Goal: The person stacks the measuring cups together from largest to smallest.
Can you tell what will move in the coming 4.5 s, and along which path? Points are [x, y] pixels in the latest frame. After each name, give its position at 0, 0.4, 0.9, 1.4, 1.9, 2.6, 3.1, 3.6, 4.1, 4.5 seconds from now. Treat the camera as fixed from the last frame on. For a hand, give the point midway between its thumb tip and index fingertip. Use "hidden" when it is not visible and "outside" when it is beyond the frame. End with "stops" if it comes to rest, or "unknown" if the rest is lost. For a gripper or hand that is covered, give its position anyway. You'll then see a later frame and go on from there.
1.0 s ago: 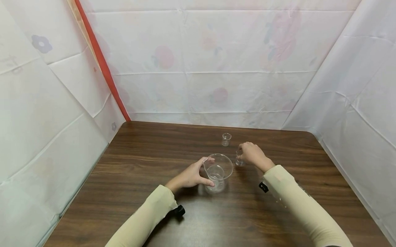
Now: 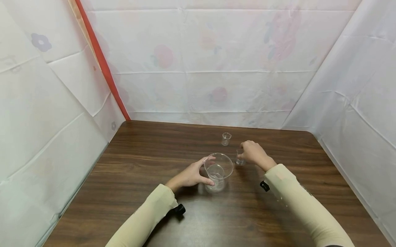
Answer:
medium clear measuring cup: [241, 157] [241, 156] [241, 153] [240, 152] [241, 150] [241, 146] [239, 145] [237, 145] [235, 145] [230, 147]
right hand: [234, 153] [235, 151] [234, 149] [234, 148] [234, 146] [234, 142] [233, 140] [231, 141] [227, 141] [223, 143]

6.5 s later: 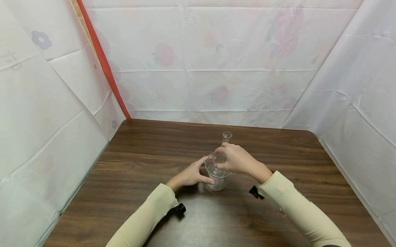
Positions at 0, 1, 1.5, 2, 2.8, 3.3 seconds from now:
medium clear measuring cup: [218, 162] [216, 169] [217, 169] [216, 171] [216, 173] [216, 174]
right hand: [210, 161] [207, 168] [208, 168] [207, 169] stops

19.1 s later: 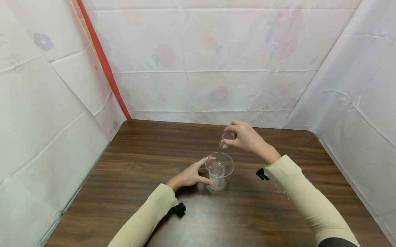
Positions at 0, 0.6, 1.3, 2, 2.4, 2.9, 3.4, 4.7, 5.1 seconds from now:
small clear measuring cup: [226, 140] [225, 144] [222, 151] [220, 156] [219, 160] [218, 164] [217, 167] [215, 171] [215, 172]
right hand: [218, 139] [216, 144] [213, 150] [211, 155] [210, 158] [208, 163] [208, 165] [204, 171] [205, 172]

